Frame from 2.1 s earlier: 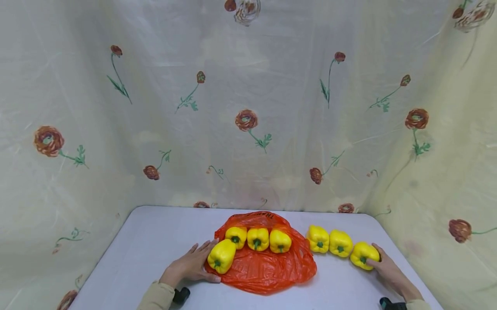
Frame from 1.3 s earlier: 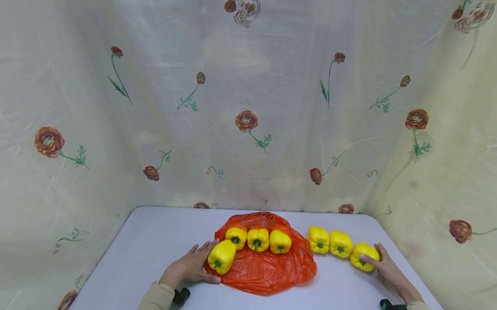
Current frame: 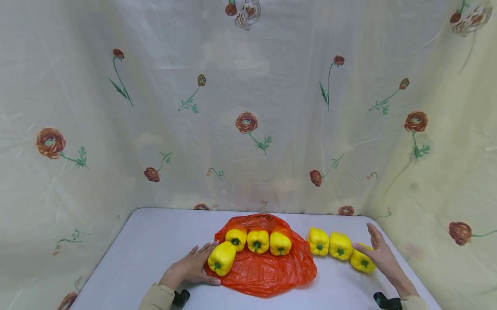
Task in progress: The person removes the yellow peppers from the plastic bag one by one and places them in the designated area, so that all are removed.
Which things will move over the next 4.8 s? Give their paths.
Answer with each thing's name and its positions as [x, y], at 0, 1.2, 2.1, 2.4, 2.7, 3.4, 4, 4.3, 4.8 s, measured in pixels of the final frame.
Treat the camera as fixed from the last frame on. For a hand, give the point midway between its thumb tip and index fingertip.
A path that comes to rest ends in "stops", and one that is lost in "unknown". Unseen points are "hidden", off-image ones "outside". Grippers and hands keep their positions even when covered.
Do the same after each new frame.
right hand: [359, 227] [301, 229] [258, 240] [246, 241] [239, 242] [235, 242] [235, 245] [235, 246] [234, 249]

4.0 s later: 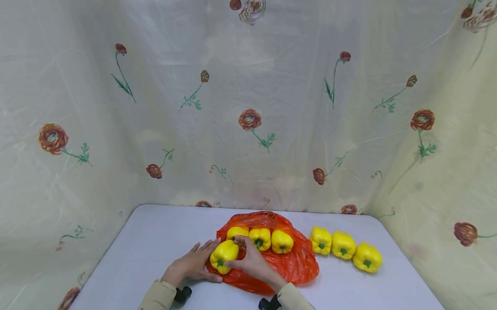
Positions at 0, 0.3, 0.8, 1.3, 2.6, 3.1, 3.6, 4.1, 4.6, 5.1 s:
yellow bell pepper: [224, 257] [225, 256] [224, 257] [225, 257] [233, 246] [246, 242] [269, 242] [292, 247] [313, 253] [327, 261]
right hand: [237, 243] [237, 244] [236, 247] [236, 247] [244, 236] [256, 231] [276, 231] [298, 236] [317, 243] [329, 249]

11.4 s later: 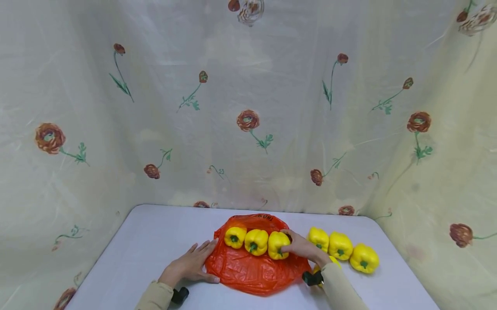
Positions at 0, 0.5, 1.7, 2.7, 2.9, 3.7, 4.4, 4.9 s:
yellow bell pepper: [279, 245] [279, 245] [284, 245] [316, 249] [325, 251] [358, 263] [357, 277] [355, 279]
right hand: [282, 236] [283, 235] [288, 234] [317, 238] [327, 240] [358, 251] [357, 263] [354, 266]

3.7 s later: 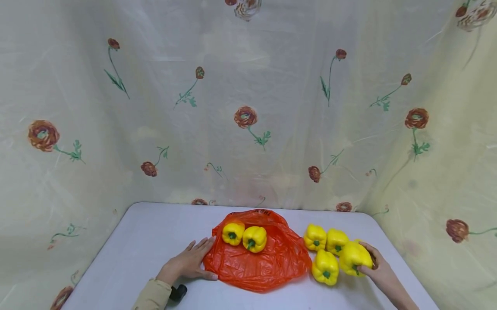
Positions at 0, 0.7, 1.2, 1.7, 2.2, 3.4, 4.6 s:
yellow bell pepper: [355, 259] [354, 273] [352, 275] [349, 278] stops
right hand: [356, 247] [354, 259] [351, 262] [348, 263] [352, 257] [340, 239] [288, 227]

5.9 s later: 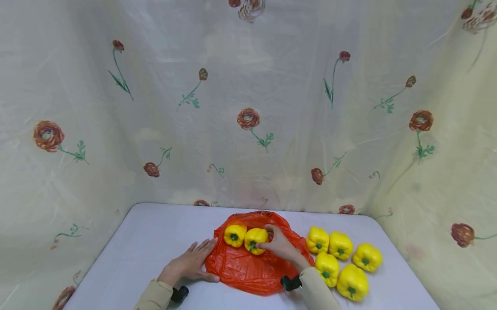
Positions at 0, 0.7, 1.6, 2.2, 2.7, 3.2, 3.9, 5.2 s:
yellow bell pepper: [256, 241] [256, 243] [257, 242] [266, 245] [284, 250] [309, 256] [358, 262] [390, 287]
right hand: [265, 230] [264, 235] [264, 234] [272, 236] [289, 242] [314, 247] [360, 253] [390, 277]

